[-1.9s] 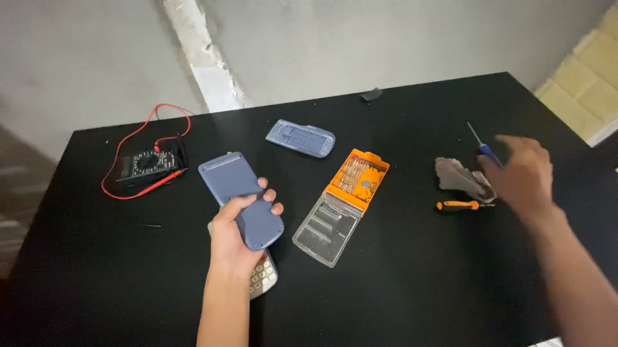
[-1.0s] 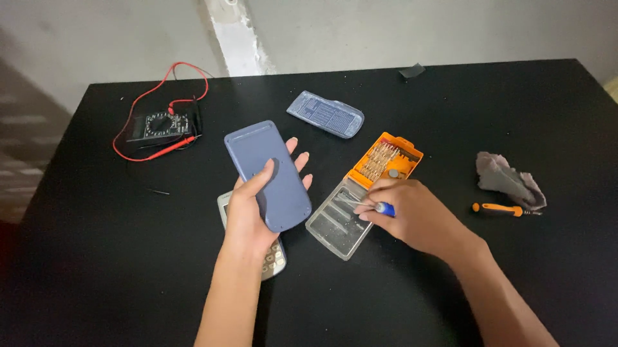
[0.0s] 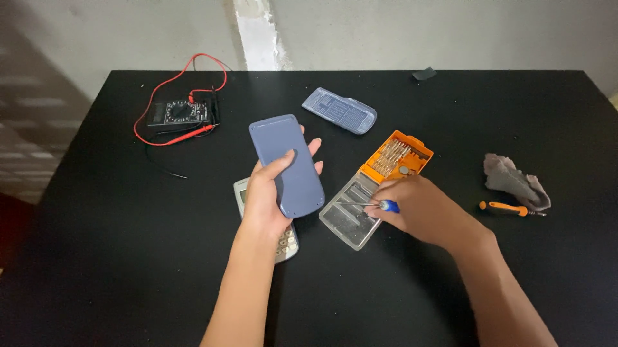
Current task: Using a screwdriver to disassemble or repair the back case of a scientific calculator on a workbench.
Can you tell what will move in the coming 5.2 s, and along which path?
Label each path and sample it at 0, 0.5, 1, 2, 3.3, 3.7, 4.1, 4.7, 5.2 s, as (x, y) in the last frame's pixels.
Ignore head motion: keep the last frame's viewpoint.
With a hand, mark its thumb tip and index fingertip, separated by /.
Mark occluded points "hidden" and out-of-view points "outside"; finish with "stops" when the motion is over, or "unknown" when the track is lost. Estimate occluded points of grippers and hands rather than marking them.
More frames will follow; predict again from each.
blue-backed scientific calculator: (287, 165) (289, 166) (335, 189) (369, 215) (330, 207) (332, 209) (332, 207) (331, 201) (336, 177)
blue-handled screwdriver: (380, 204) (382, 201) (440, 172) (434, 186) (415, 173) stops
left hand: (292, 153)/(287, 132) (295, 155)/(290, 131) (348, 178)/(344, 137) (382, 192)/(385, 160) (339, 174)/(344, 142) (341, 179)/(349, 144) (346, 182)/(355, 149) (346, 179)/(356, 144) (356, 174)/(352, 134)
right hand: (371, 214)/(378, 211) (371, 212)/(374, 212) (397, 190)/(393, 178) (414, 179)/(405, 164) (418, 184)/(410, 161) (420, 184)/(414, 164) (424, 185)/(412, 170) (423, 181)/(419, 179) (412, 193)/(426, 168)

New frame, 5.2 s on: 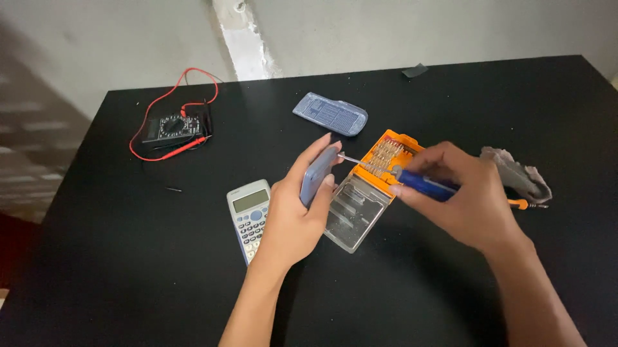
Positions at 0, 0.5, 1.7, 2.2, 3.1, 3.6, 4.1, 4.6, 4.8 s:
blue-backed scientific calculator: (317, 181) (306, 174) (291, 176) stops
blue-handled screwdriver: (398, 174) (383, 176) (361, 188) (364, 187) (363, 189) (365, 195) stops
left hand: (335, 177)/(330, 138) (311, 182)/(316, 139) (301, 167)/(304, 145) (308, 169)/(309, 148) stops
right hand: (398, 193)/(412, 167) (383, 190)/(394, 175) (354, 194)/(362, 210) (355, 198)/(366, 222) (358, 188)/(370, 223) (364, 176)/(377, 226) (359, 191)/(367, 228) (356, 189)/(365, 225) (358, 177)/(366, 222)

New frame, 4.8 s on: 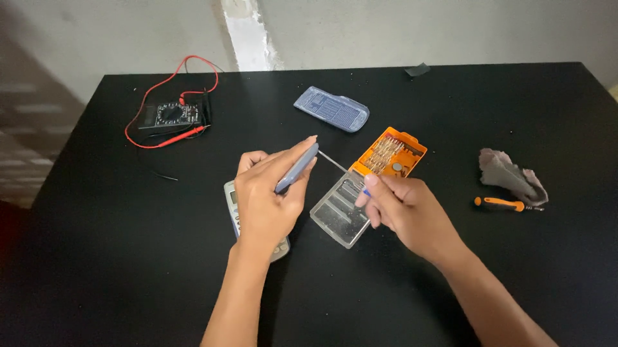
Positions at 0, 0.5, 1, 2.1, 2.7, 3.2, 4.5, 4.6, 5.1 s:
blue-backed scientific calculator: (296, 170) (294, 169) (296, 179) (332, 212) (276, 165) (272, 163) (265, 163) stops
blue-handled screwdriver: (363, 188) (362, 190) (378, 175) (426, 157) (379, 191) (371, 195) (367, 191) (357, 198) (365, 192)
left hand: (311, 162)/(314, 141) (310, 160)/(312, 136) (324, 160)/(323, 135) (344, 164)/(349, 155) (246, 133)/(255, 127) (241, 135)/(250, 125) (212, 141)/(243, 120) stops
right hand: (362, 171)/(367, 216) (363, 174)/(362, 219) (386, 161)/(375, 210) (386, 168)/(384, 168) (370, 209)/(380, 203) (364, 211)/(374, 201) (352, 211)/(363, 200) (349, 209)/(354, 202) (355, 203)/(358, 193)

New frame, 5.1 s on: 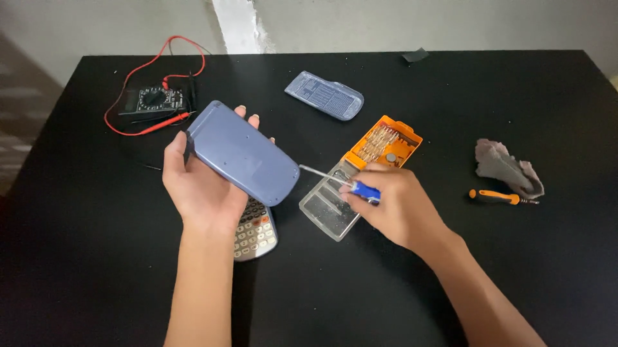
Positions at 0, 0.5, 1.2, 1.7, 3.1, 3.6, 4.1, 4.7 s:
blue-backed scientific calculator: (243, 153) (253, 151) (257, 154) (243, 151) (364, 234) (352, 234) (332, 235) (338, 245)
blue-handled screwdriver: (353, 186) (357, 193) (342, 202) (345, 205) (390, 169) (397, 162) (399, 155) (392, 162)
left hand: (184, 134)/(219, 107) (198, 129)/(237, 110) (199, 132)/(238, 111) (180, 132)/(216, 111) (353, 169)/(380, 179) (357, 159)/(380, 190) (357, 164)/(376, 199) (360, 212)/(378, 206)
right hand: (343, 198)/(347, 188) (349, 208)/(358, 206) (335, 222)/(353, 207) (348, 218)/(353, 209) (372, 173)/(375, 166) (370, 176)/(371, 168) (366, 186)/(371, 181) (365, 194)/(358, 187)

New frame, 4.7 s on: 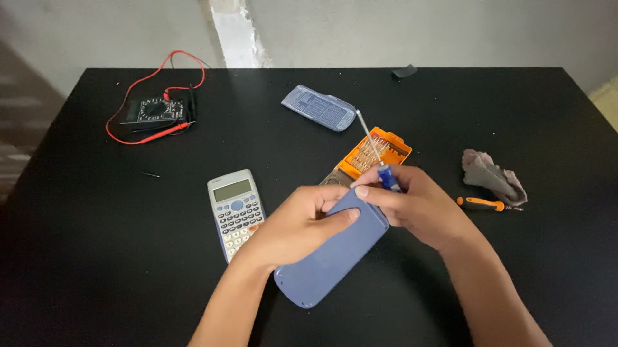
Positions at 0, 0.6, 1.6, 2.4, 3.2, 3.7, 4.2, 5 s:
blue-backed scientific calculator: (332, 248) (329, 249) (322, 246) (332, 262) (330, 263) (313, 206) (268, 150) (271, 140)
blue-handled screwdriver: (383, 169) (376, 171) (417, 139) (411, 170) (409, 175) (383, 172) (342, 162) (338, 169)
left hand: (353, 215)/(370, 210) (351, 217)/(354, 200) (344, 207)/(359, 180) (357, 225)/(377, 200) (356, 228)/(376, 205) (321, 172)/(322, 145) (274, 146)/(269, 122) (272, 144)/(274, 124)
right hand: (357, 199)/(351, 193) (364, 192)/(353, 190) (462, 135)/(443, 135) (446, 141)/(428, 144) (435, 153)/(428, 150) (395, 192)/(452, 169) (362, 187)/(376, 165) (340, 177)/(351, 187)

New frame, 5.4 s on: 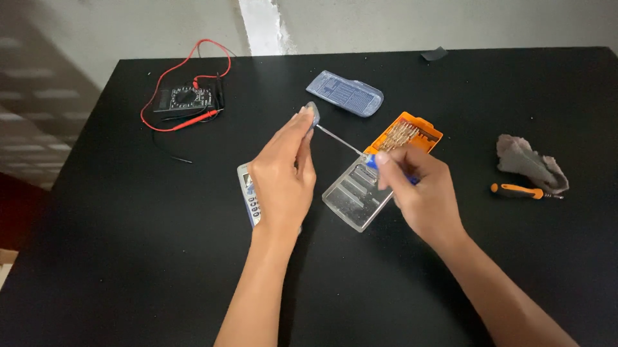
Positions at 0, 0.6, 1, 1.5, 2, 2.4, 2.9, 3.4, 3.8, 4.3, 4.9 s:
blue-backed scientific calculator: (310, 121) (316, 121) (319, 123) (323, 121) (324, 122) (325, 124) (329, 122) (329, 121) (326, 120) (329, 117) (335, 116)
blue-handled screwdriver: (370, 160) (366, 166) (372, 169) (375, 168) (370, 170) (371, 177) (373, 172) (371, 176) (383, 164) (378, 167) (378, 171)
left hand: (309, 130)/(313, 111) (314, 132)/(319, 114) (316, 135)/(321, 117) (319, 136)/(324, 116) (320, 137)/(323, 118) (321, 139)/(328, 121) (325, 134)/(328, 115) (325, 132)/(330, 113) (320, 136)/(325, 114) (324, 133)/(328, 110) (328, 132)/(333, 111)
right hand: (378, 155)/(382, 185) (351, 179)/(368, 189) (360, 174)/(373, 187) (376, 152)/(383, 196) (364, 171)/(367, 201) (372, 160)/(388, 195) (377, 151)/(394, 195) (374, 154)/(390, 207) (369, 159)/(379, 183) (381, 151)/(378, 198) (385, 146)/(382, 191)

